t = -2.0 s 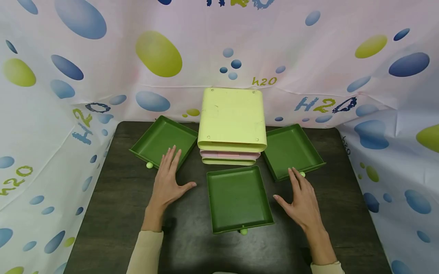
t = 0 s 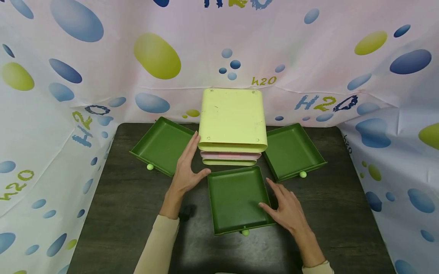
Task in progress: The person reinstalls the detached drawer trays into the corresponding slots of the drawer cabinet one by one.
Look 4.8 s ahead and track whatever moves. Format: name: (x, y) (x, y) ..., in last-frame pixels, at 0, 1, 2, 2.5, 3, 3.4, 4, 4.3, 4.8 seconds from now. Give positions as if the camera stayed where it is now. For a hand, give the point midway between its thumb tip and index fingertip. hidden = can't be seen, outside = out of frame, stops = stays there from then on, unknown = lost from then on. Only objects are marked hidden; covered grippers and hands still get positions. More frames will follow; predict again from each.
green drawer tray: (240, 200) (240, 200) (238, 199) (236, 198) (234, 193) (233, 191) (230, 190) stops
right hand: (263, 193) (260, 196) (260, 199) (259, 198) (256, 196) (254, 194) (252, 193) (252, 191) (252, 189)

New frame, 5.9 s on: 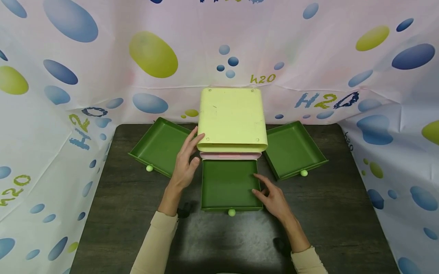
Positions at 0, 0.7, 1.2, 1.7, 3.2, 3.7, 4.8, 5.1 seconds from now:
green drawer tray: (231, 183) (230, 181) (229, 181) (229, 180) (230, 176) (230, 174) (230, 171) (230, 170)

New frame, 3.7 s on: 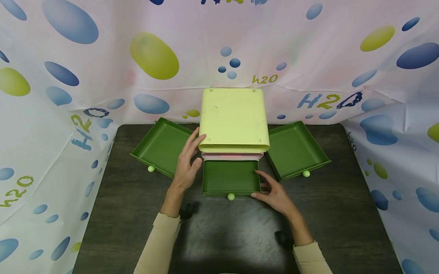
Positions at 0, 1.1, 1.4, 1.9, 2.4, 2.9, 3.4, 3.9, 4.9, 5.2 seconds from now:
green drawer tray: (231, 174) (231, 171) (231, 171) (231, 169) (230, 167) (230, 166) stops
right hand: (254, 183) (254, 177) (254, 179) (255, 180) (255, 177) (255, 171) (255, 164) (255, 162) stops

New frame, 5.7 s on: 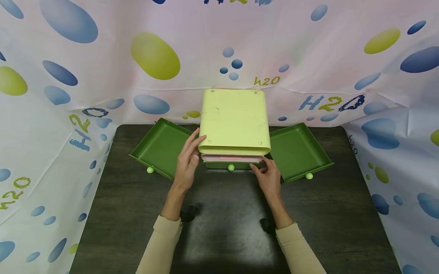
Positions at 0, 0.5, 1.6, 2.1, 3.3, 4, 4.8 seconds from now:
right hand: (255, 162) (263, 160) (285, 151) (291, 151) (309, 145) (314, 143) (313, 144)

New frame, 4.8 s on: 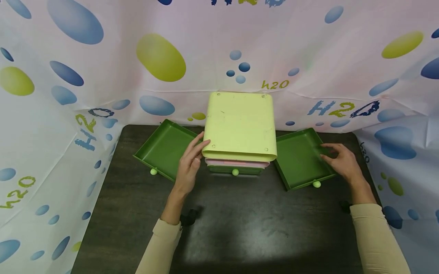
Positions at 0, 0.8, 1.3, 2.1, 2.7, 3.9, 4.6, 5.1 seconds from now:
green drawer tray: (303, 158) (303, 158) (303, 158) (303, 159) (305, 162) (307, 174) (311, 183) (310, 186)
right hand: (322, 150) (323, 151) (322, 150) (324, 152) (326, 156) (330, 168) (334, 179) (334, 183)

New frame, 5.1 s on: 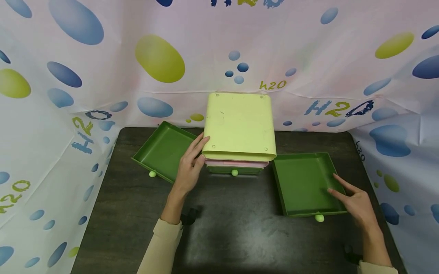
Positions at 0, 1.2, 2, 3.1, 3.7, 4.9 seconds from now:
green drawer tray: (309, 184) (308, 194) (302, 203) (282, 212) (275, 211) (250, 208)
right hand: (332, 181) (333, 190) (327, 198) (308, 205) (301, 205) (276, 205)

